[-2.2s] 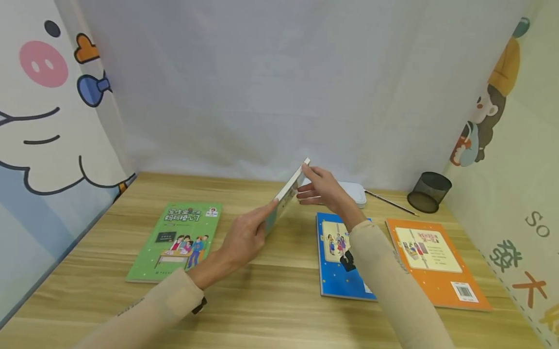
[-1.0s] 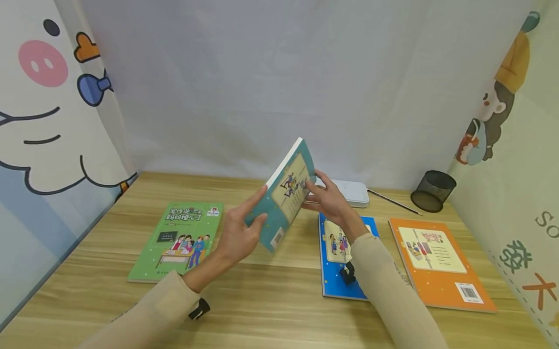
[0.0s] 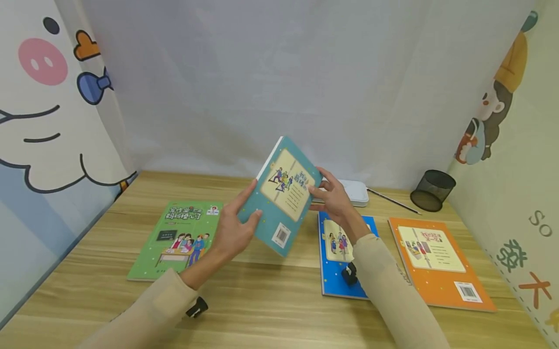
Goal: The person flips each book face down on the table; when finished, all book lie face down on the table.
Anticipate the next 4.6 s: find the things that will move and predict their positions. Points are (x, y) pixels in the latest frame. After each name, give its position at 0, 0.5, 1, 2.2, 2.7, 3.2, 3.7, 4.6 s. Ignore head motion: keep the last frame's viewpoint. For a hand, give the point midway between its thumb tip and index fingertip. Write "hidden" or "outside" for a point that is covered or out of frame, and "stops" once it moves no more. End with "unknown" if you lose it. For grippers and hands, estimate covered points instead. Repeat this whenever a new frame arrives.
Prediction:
teal book: (281, 196) (279, 202) (272, 215) (269, 243) stops
left hand: (257, 195) (256, 205) (248, 219) (248, 251) (249, 255) (249, 256) (237, 237) (198, 257)
right hand: (306, 177) (307, 177) (298, 184) (293, 211) (293, 213) (295, 211) (285, 193) (223, 194)

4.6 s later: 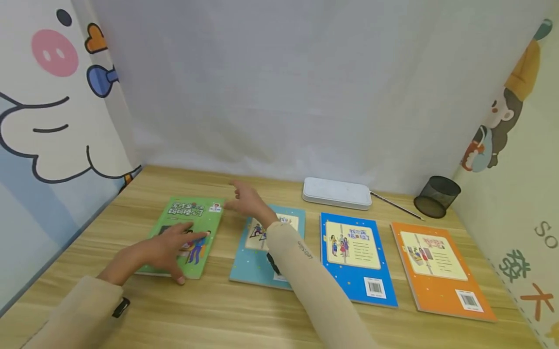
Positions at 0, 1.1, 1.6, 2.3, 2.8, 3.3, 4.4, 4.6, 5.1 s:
green book: (180, 236) (183, 234) (180, 232) (179, 232) (182, 233) (182, 234) (189, 223) (194, 219) (202, 206)
left hand: (199, 253) (200, 252) (200, 251) (196, 253) (196, 255) (196, 254) (201, 249) (205, 246) (213, 233)
right hand: (226, 192) (216, 193) (217, 192) (210, 195) (215, 196) (214, 202) (220, 189) (224, 185) (228, 175)

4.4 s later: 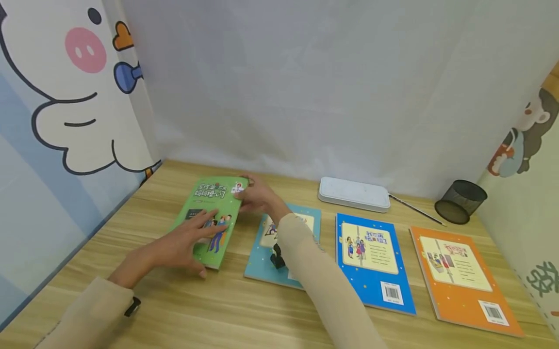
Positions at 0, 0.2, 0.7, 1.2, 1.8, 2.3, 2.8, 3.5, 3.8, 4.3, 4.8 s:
green book: (207, 219) (212, 215) (221, 202) (233, 195) (233, 193) (232, 193) (231, 190) (232, 185) (229, 182) (230, 185) (228, 192)
left hand: (219, 245) (222, 242) (230, 229) (227, 215) (219, 206) (215, 199) (213, 195) (212, 192) (205, 188) (204, 188) (203, 192)
right hand: (236, 186) (240, 182) (246, 172) (251, 168) (251, 166) (251, 155) (261, 160) (260, 165) (261, 166) (264, 168) (265, 171)

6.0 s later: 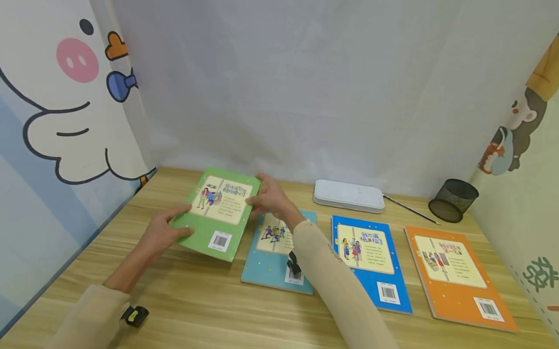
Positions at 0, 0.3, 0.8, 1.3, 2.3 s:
green book: (218, 212) (215, 217) (209, 225) (206, 230) (205, 231)
left hand: (194, 215) (194, 222) (189, 228) (184, 234) (185, 238)
right hand: (250, 187) (248, 193) (243, 199) (242, 204) (241, 205)

